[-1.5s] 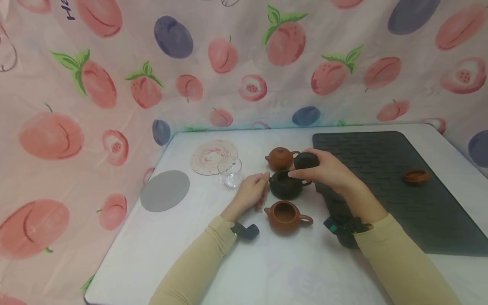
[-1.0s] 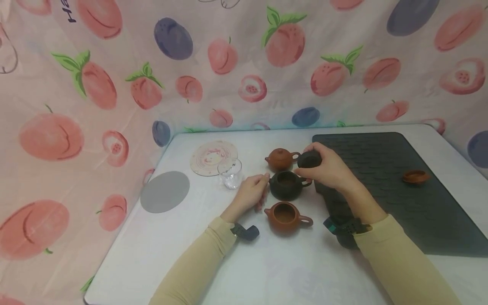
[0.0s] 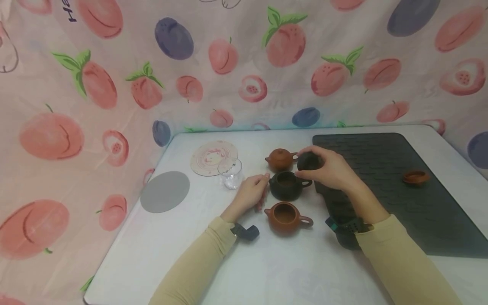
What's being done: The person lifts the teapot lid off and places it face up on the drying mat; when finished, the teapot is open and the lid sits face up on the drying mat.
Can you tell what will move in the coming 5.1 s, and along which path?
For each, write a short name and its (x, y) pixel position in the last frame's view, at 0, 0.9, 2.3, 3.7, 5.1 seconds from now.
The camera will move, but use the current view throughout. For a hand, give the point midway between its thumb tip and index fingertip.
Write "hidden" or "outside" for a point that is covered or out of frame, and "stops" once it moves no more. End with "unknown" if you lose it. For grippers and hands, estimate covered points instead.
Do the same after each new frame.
black teapot lid: (309, 162) (309, 162) (316, 159) (318, 158) (322, 162)
right hand: (298, 163) (301, 162) (308, 160) (309, 157) (315, 161)

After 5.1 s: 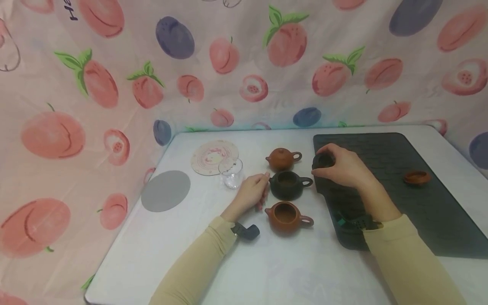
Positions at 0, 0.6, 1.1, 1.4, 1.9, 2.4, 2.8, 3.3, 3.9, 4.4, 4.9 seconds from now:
black teapot lid: (323, 162) (320, 163) (320, 163) (321, 163) (326, 162) (328, 162) (330, 161) (333, 160) (337, 160) (342, 160) (345, 161)
right hand: (316, 161) (313, 164) (313, 164) (313, 164) (318, 163) (320, 163) (322, 163) (324, 162) (328, 160) (332, 162) (335, 162)

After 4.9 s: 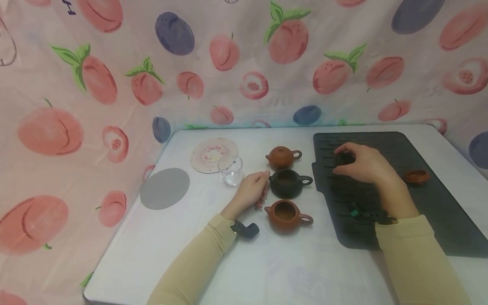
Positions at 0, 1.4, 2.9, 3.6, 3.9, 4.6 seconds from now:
black teapot lid: (345, 159) (353, 161) (367, 166) (370, 171) stops
right hand: (336, 160) (343, 163) (360, 167) (366, 171) stops

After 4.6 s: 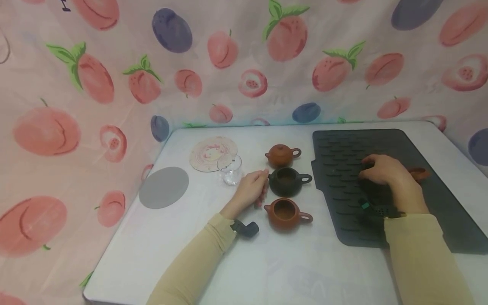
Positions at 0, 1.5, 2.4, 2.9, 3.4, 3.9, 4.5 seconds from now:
left hand: (269, 179) (267, 178) (266, 178) (266, 174) (267, 167) (269, 161) (269, 159)
right hand: (364, 168) (363, 168) (360, 159) (327, 152) (294, 156) (281, 148) (279, 148)

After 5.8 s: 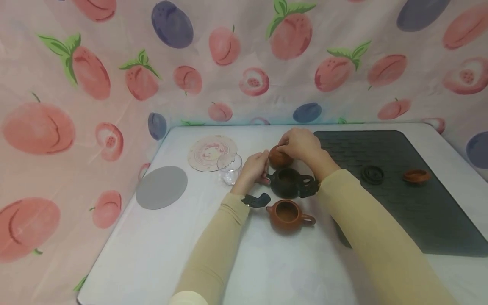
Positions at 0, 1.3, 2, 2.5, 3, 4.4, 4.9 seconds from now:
small brown clay teapot lid: (281, 150) (281, 150) (281, 151) (280, 151) (282, 150) (301, 152) (309, 147)
right hand: (280, 148) (279, 148) (280, 147) (280, 147) (282, 144) (302, 147) (313, 141)

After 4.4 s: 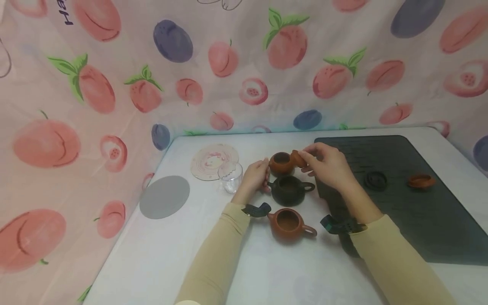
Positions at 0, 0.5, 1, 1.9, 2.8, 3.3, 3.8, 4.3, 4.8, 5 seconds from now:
small brown clay teapot lid: (299, 158) (307, 154) (311, 152) (316, 151) (319, 149) (319, 152) (320, 153) (320, 154) stops
right hand: (301, 154) (311, 148) (315, 145) (316, 145) (319, 139) (319, 140) (318, 141) (317, 143) (315, 148) (316, 147)

